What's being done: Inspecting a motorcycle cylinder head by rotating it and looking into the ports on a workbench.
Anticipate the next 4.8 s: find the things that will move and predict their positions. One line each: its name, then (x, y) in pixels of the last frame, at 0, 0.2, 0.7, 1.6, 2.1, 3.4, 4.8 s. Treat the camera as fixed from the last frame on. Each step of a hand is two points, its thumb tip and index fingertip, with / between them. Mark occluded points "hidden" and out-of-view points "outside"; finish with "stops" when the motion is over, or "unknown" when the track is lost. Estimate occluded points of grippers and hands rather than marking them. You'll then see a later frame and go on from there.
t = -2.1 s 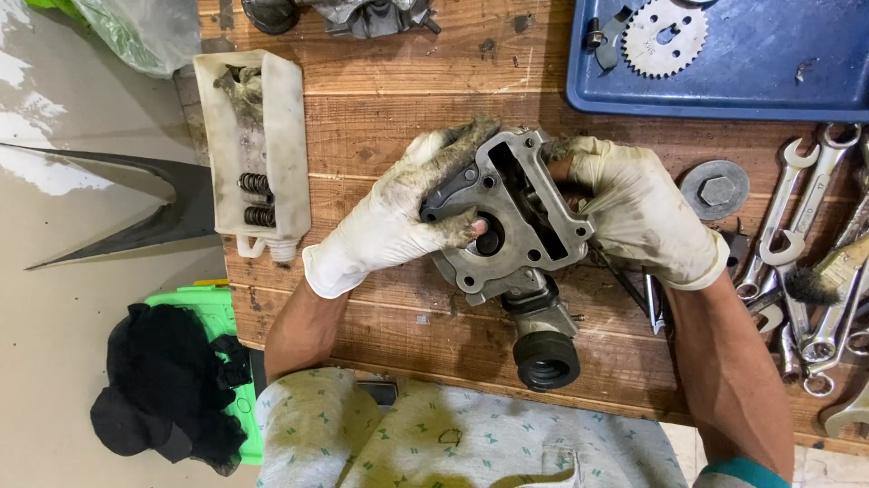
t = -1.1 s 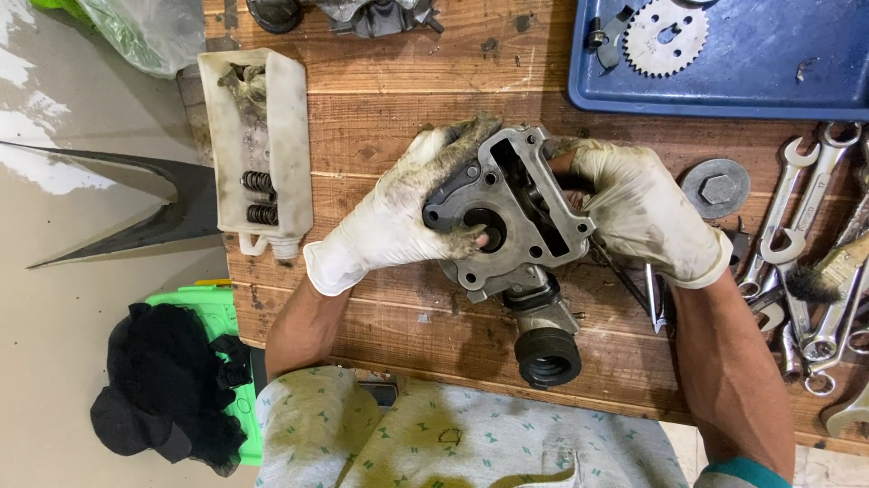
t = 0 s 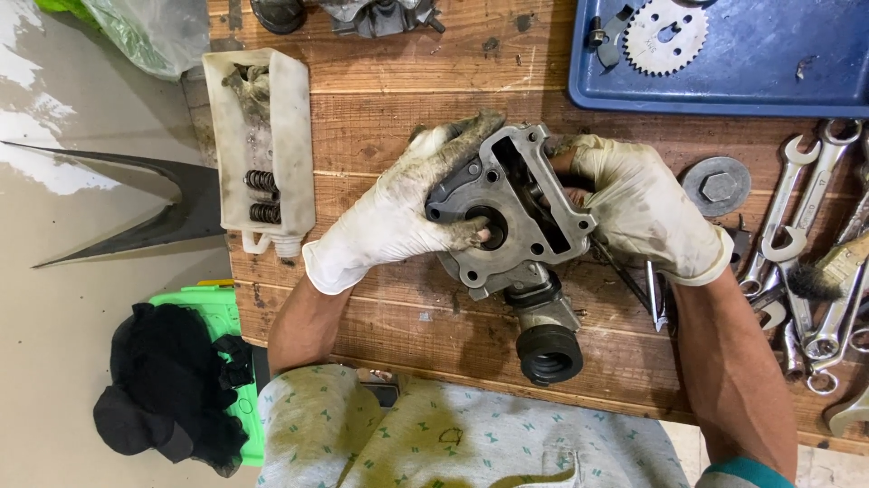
left hand: (502, 236)/(496, 123) (500, 226)/(496, 126) (493, 212)/(493, 128) (504, 238)/(494, 120) (498, 229)/(493, 123) (489, 219)/(492, 133) (505, 223)/(496, 124)
right hand: (549, 198)/(541, 178) (554, 196)/(543, 171) (546, 187)/(537, 168) (547, 192)/(539, 168) (550, 181)/(536, 167) (539, 187)/(543, 185) (542, 176)/(549, 178)

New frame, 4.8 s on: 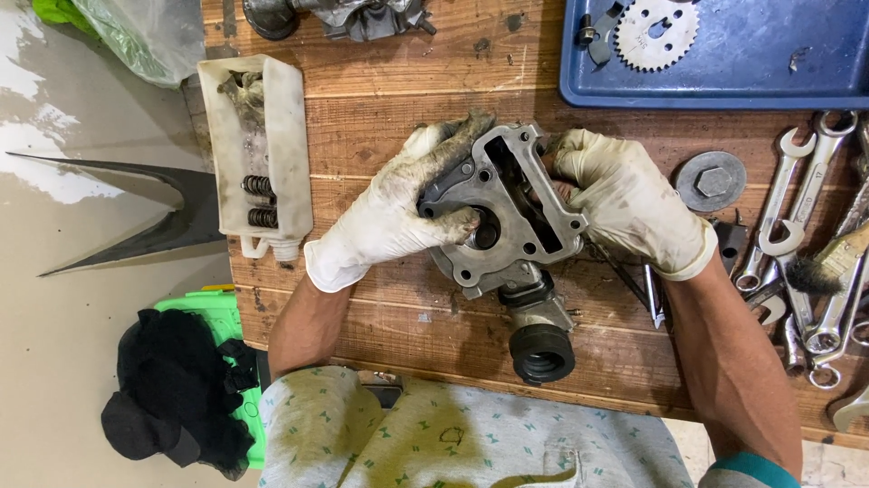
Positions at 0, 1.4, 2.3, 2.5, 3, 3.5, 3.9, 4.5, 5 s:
right hand: (534, 175)/(540, 175) (533, 187)/(533, 179) (534, 190)/(530, 179) (535, 194)/(529, 183) (544, 191)/(536, 186) (544, 191)/(537, 183) (540, 191)/(533, 184) (536, 190)/(529, 182) (535, 186)/(528, 178)

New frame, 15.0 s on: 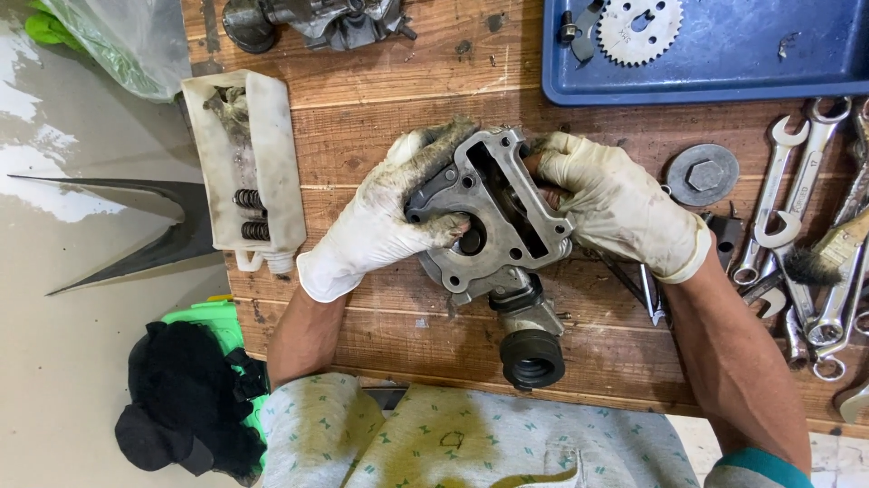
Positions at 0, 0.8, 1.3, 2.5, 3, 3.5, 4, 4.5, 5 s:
left hand: (474, 230)/(468, 137) (474, 244)/(465, 135) (476, 239)/(469, 134) (478, 238)/(468, 132) (475, 248)/(466, 137) (473, 245)/(467, 136) (473, 240)/(466, 137) stops
right hand: (518, 203)/(513, 186) (523, 198)/(508, 181) (521, 193)/(505, 176) (527, 192)/(512, 175) (537, 191)/(521, 176) (531, 186)/(512, 171) (538, 191)/(519, 176) stops

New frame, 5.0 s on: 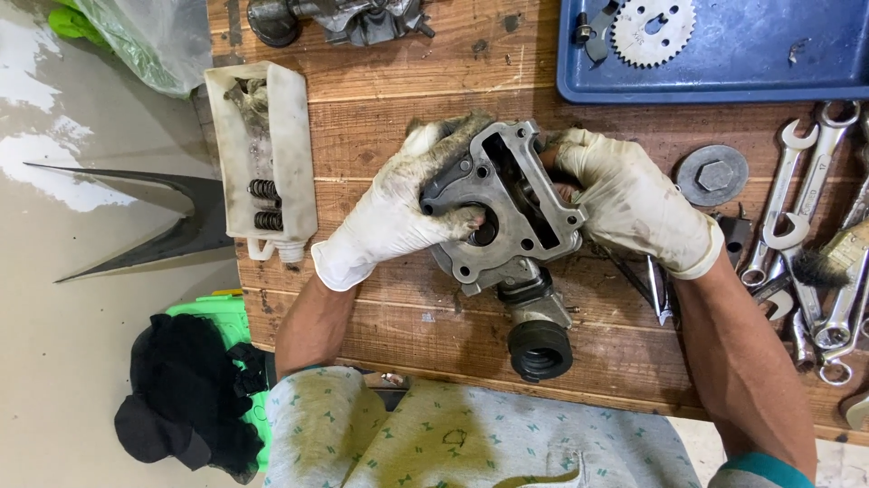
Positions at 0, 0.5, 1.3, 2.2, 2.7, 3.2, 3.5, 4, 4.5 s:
left hand: (488, 224)/(483, 125) (493, 233)/(479, 120) (495, 222)/(483, 122) (486, 219)/(482, 119) (485, 220)/(480, 117) (488, 221)/(482, 119) (484, 213)/(482, 119) (469, 184)/(484, 121) (468, 182)/(482, 120)
right hand: (550, 182)/(532, 169) (547, 184)/(527, 168) (543, 182)/(529, 182) (540, 186)/(545, 192) (543, 184)/(544, 190) (548, 183)/(546, 190) (548, 182)/(536, 185) (547, 183)/(530, 179) (552, 184)/(540, 187)

